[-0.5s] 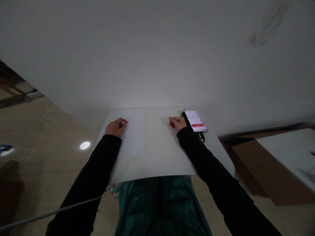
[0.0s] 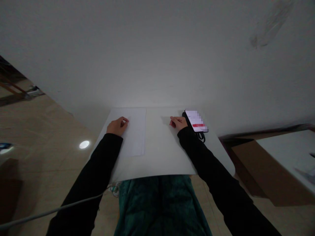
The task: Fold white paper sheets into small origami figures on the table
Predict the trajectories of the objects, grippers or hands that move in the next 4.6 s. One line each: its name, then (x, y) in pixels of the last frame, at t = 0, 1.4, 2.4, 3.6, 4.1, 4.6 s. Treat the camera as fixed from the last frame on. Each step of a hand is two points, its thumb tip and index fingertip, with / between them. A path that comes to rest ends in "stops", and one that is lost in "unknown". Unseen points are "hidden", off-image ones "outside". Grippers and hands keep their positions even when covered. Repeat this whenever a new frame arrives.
white paper sheet: (124, 131) (124, 131) (125, 129) (156, 125) (169, 131) (162, 121)
left hand: (127, 124)/(127, 122) (130, 129)/(129, 125) (131, 148)/(135, 145) (139, 106)/(140, 112) (159, 116)/(158, 117) (149, 106)/(143, 107)
right hand: (171, 116)/(171, 124) (170, 117)/(171, 124) (169, 117)/(170, 124) (170, 113)/(163, 118) unknown

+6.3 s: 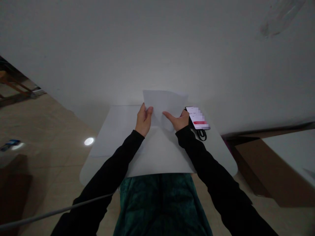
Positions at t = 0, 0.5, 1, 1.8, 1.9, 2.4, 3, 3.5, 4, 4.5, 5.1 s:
white paper sheet: (164, 110) (165, 108) (165, 109) (163, 110) (165, 113) (166, 113) (164, 112) (159, 110) (155, 108) (151, 106) (146, 105)
left hand: (153, 108)/(153, 103) (155, 111)/(154, 105) (155, 111)/(153, 107) (151, 110)/(150, 108) (153, 111)/(151, 109) (155, 112)/(154, 110) (152, 110)/(151, 109) (147, 108)/(145, 107) (144, 107)/(142, 106) (141, 105)/(136, 103) (136, 104)/(132, 103)
right hand: (164, 112)/(168, 108) (164, 113)/(168, 109) (163, 114)/(167, 110) (174, 108)/(176, 106) (174, 109)/(177, 105) (186, 104)/(189, 100) (174, 108)/(173, 109) (168, 110)/(168, 115) (163, 115)/(164, 119) (160, 117)/(161, 121) (156, 120)/(157, 125)

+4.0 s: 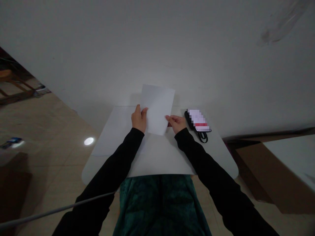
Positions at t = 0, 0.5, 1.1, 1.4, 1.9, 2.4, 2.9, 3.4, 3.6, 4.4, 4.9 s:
white paper sheet: (157, 109) (154, 107) (149, 106) (147, 105) (156, 101) (159, 116) (158, 119) (160, 116) stops
left hand: (147, 108)/(144, 107) (143, 106)/(138, 104) (139, 105)/(135, 104) (137, 104)/(133, 104) (146, 109)/(135, 100) (159, 119)/(162, 117) (161, 121)/(163, 121) (158, 117)/(161, 118) (156, 116)/(160, 116) (159, 121)/(161, 121) (151, 117)/(153, 118)
right hand: (166, 116)/(166, 120) (163, 118)/(163, 122) (158, 121)/(158, 126) (158, 123)/(159, 127) (173, 113)/(172, 111) (167, 118)/(164, 117) (165, 119)/(163, 120) (171, 116)/(170, 117) (173, 115)/(172, 116) (165, 120)/(162, 120) (168, 117)/(165, 119)

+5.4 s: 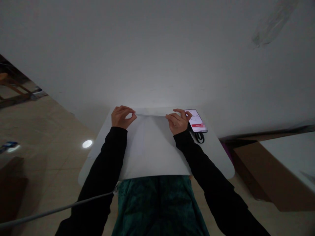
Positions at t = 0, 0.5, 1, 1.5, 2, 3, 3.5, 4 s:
white paper sheet: (154, 115) (157, 116) (154, 116) (157, 109) (154, 113) (152, 115) (150, 113) (153, 109)
left hand: (133, 113)/(133, 113) (157, 123)/(160, 120) (145, 117)/(147, 118) (132, 107)/(135, 107) (142, 114)/(144, 114) (139, 111)/(143, 112) (143, 111)/(139, 115) (141, 108)/(141, 106)
right hand: (169, 115)/(167, 117) (164, 118)/(161, 120) (165, 118)/(162, 120) (178, 110)/(179, 109) (169, 116)/(172, 115) (165, 119)/(168, 118) (160, 122)/(160, 119) (149, 131)/(151, 117)

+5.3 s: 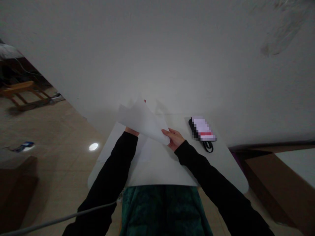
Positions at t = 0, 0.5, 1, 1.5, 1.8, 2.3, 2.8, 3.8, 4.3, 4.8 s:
white paper sheet: (143, 121) (149, 117) (160, 117) (164, 121) (163, 122) (163, 120) (158, 119) (162, 124) (163, 124) (163, 121)
left hand: (138, 109)/(142, 105) (138, 115)/(139, 115) (148, 117)/(140, 109) (169, 130)/(171, 124) (165, 128)/(168, 125) (154, 121)/(157, 120) (134, 114)/(139, 110) (162, 127)/(167, 126) (158, 126)/(163, 126) (153, 124)/(158, 124)
right hand: (162, 130)/(162, 129) (166, 126)/(164, 120) (179, 120)/(175, 120) (169, 127)/(163, 126) (169, 126)/(166, 125) (177, 121)/(173, 121) (178, 122)/(173, 120) (167, 127)/(165, 128) (169, 126)/(167, 127) (176, 125)/(174, 124)

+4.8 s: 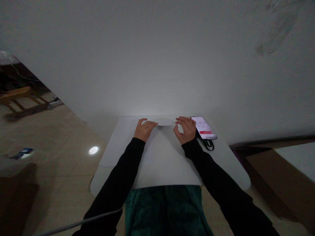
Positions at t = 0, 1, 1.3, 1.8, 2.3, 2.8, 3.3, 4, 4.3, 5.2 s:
white paper sheet: (163, 122) (163, 123) (161, 122) (168, 109) (162, 118) (160, 118) (159, 119) (159, 118) (159, 117) (150, 138)
left hand: (154, 125)/(158, 125) (154, 127)/(155, 127) (150, 127)/(151, 127) (134, 118)/(133, 117) (148, 120)/(149, 119) (147, 119)/(149, 120) (146, 119)/(147, 121) (150, 122)/(152, 125) (151, 119)/(154, 122) (123, 127)/(132, 129)
right hand: (176, 125)/(175, 124) (172, 125)/(169, 127) (174, 123)/(170, 125) (185, 118)/(183, 118) (174, 121)/(176, 123) (172, 123)/(174, 124) (171, 123)/(174, 124) (173, 121)/(175, 122) (171, 122)/(173, 122) (173, 125)/(174, 124)

